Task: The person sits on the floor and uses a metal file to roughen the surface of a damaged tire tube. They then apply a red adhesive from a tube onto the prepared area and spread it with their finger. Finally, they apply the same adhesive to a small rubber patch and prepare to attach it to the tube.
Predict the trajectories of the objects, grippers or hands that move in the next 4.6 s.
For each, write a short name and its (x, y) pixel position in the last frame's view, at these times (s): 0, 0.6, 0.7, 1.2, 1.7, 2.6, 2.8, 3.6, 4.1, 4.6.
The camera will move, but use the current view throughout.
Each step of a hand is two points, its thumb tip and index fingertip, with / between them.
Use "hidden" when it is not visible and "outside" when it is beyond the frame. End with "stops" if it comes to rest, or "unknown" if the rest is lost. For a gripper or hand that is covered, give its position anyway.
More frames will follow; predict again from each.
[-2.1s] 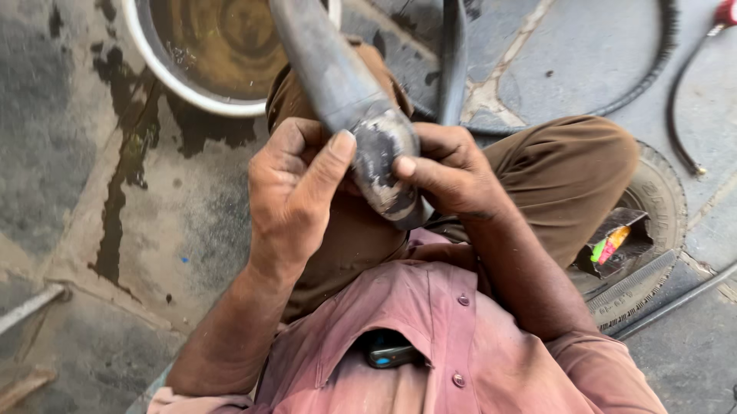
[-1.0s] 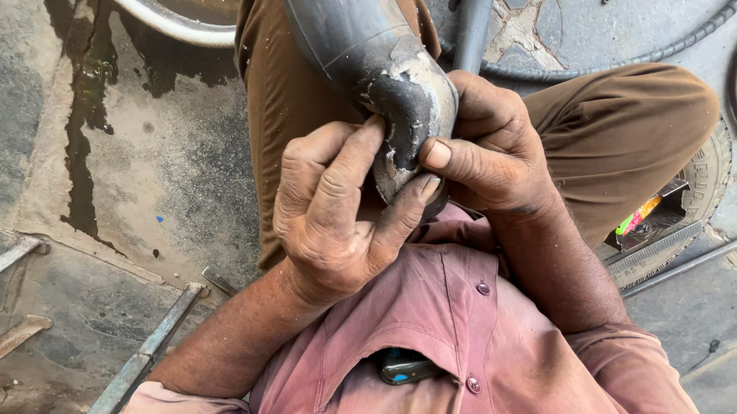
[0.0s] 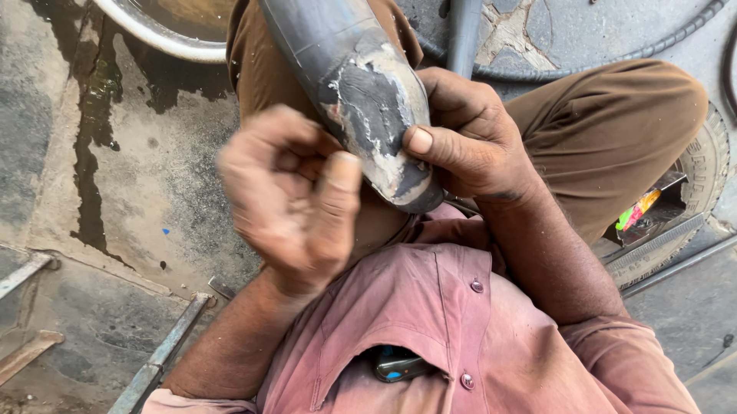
gray rubber inner tube: (366, 98) (332, 130) (320, 137) (355, 155) (372, 92) (356, 93) (359, 90) (348, 93) (363, 83) (367, 82)
flat metal file: (656, 247) (656, 247) (656, 247) (656, 247) (672, 265) (445, 108) (446, 105) (431, 108) (449, 128) (440, 139)
left hand: (350, 155)/(300, 115) (348, 147)/(330, 128) (337, 151)/(321, 134) (332, 152)/(322, 135) (387, 158)/(377, 132) (395, 173)/(376, 123) (395, 170)/(376, 123) (392, 155)/(378, 120) (397, 165)/(381, 106) (404, 167)/(410, 135)
right hand: (416, 139)/(393, 111) (556, 130)/(566, 106) (656, 153)/(665, 133) (665, 236)/(678, 236) (636, 237)/(642, 246) (519, 230)/(482, 149) (510, 229)/(480, 145) (484, 234)/(496, 162) (493, 251)/(506, 177) (487, 251)/(501, 192)

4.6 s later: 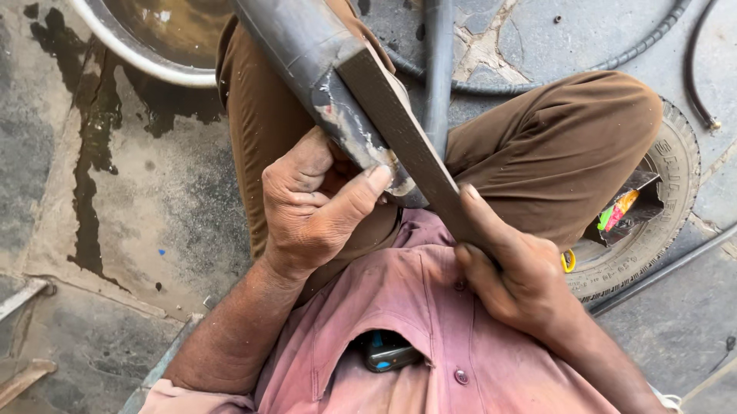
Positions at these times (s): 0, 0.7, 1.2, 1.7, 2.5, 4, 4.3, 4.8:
gray rubber inner tube: (336, 98) (334, 84) (330, 77) (333, 75) (348, 90) (344, 96) (341, 87) (330, 146)
flat metal file: (409, 144) (412, 112) (425, 136) (416, 141) (423, 116) (396, 80) (412, 126) (708, 196)
left hand: (376, 170)/(378, 141) (372, 159)/(359, 149) (371, 159)/(365, 145) (367, 159)/(365, 119) (369, 161)/(370, 127) (368, 165)/(341, 88) (376, 159)/(351, 85) (391, 116)/(380, 85)
right hand: (465, 246)/(469, 187) (465, 218)/(471, 157) (472, 241)/(479, 174) (462, 244)/(466, 178) (469, 227)/(477, 159) (439, 190)/(448, 118) (450, 217)/(456, 153) (639, 210)/(683, 189)

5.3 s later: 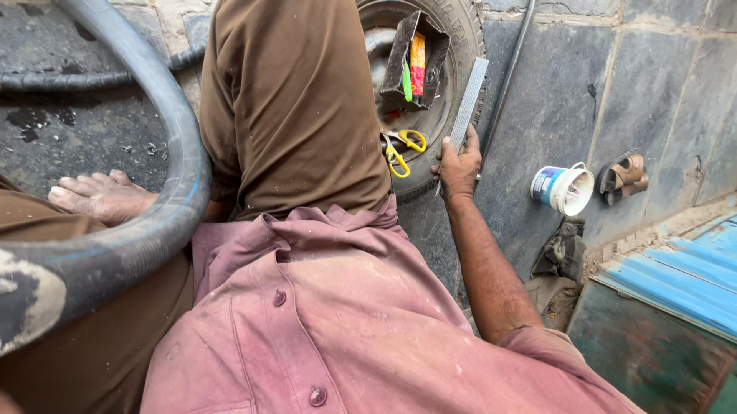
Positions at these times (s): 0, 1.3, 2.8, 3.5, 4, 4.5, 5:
gray rubber inner tube: hidden outside (154, 216) stops
flat metal file: (466, 109) (468, 94) stops
yellow and red adhesive tube: (417, 63) (417, 63) (427, 65) (290, 102) (246, 113) (234, 108) (234, 107)
right hand: (443, 123)/(461, 105) outside (419, 62)/(440, 35) (342, 114)/(334, 72) (449, 39)/(453, 25) (415, 67)/(441, 40) (424, 63)/(433, 45)

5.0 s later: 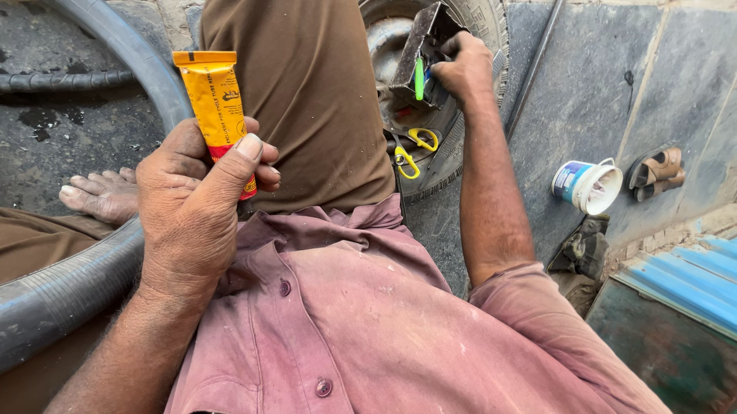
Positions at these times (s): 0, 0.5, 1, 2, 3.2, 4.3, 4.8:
yellow and red adhesive tube: (219, 120) (213, 116) (249, 118) (78, 284) outside outside outside
small black rubber patch: hidden (487, 64) (371, 31) hidden outside outside outside
left hand: (250, 141)/(252, 127) (245, 139)/(247, 124) (265, 154)/(278, 142) outside outside outside outside
right hand: (428, 58)/(438, 37) (495, 26)/(494, 20) (430, 45)/(414, 14) (86, 314)/(66, 284) outside outside outside

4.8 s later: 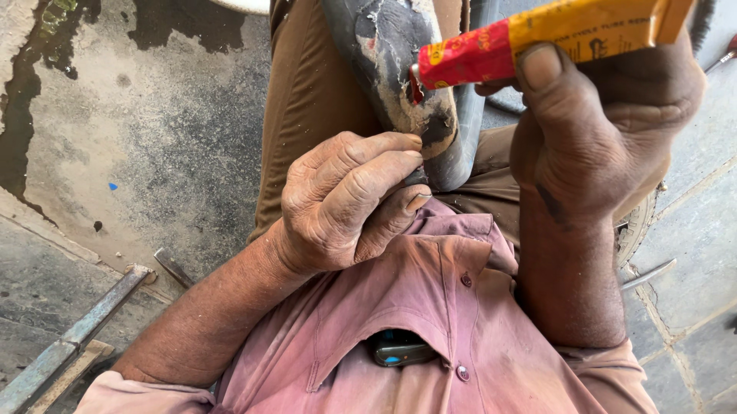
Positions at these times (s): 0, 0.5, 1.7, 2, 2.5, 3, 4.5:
yellow and red adhesive tube: (544, 40) (515, 8) (584, 16) outside (547, 77) (606, 104) (603, 232)
small black tube cap: (415, 177) hidden (416, 168) (417, 166) (414, 160) hidden hidden
right hand: (548, 65)/(582, 23) (549, 16)/outside (547, 49)/(584, 8) (556, 19)/outside (530, 94)/(560, 64) (592, 121)/(571, 102) (648, 218)/(648, 217)

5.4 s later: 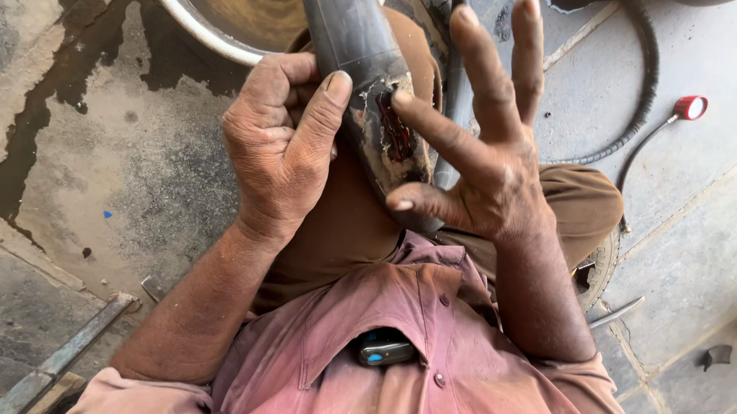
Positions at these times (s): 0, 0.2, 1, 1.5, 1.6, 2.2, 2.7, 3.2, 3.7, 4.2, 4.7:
gray rubber inner tube: (380, 109) (377, 98) (380, 97) (377, 93) (376, 86) (377, 81) (369, 81) (366, 71) stops
left hand: (337, 81)/(332, 91) (335, 78)/(330, 90) (329, 63)/(324, 77) (326, 58)/(319, 66) (326, 55)/(318, 66) (324, 53)/(316, 59) (324, 47)/(317, 57) (321, 40)/(314, 51) (321, 35)/(314, 52) (313, 27)/(306, 41) (318, 18)/(310, 38)
right hand: (381, 205)/(389, 102) (375, 210)/(382, 108) (388, 234)/(385, 137) (394, 220)/(397, 122) (389, 222)/(387, 126) (378, 197)/(373, 101) (374, 178)/(377, 84) (375, 187)/(377, 92) (389, 182)/(387, 98) (370, 199)/(366, 116) (369, 187)/(382, 87)

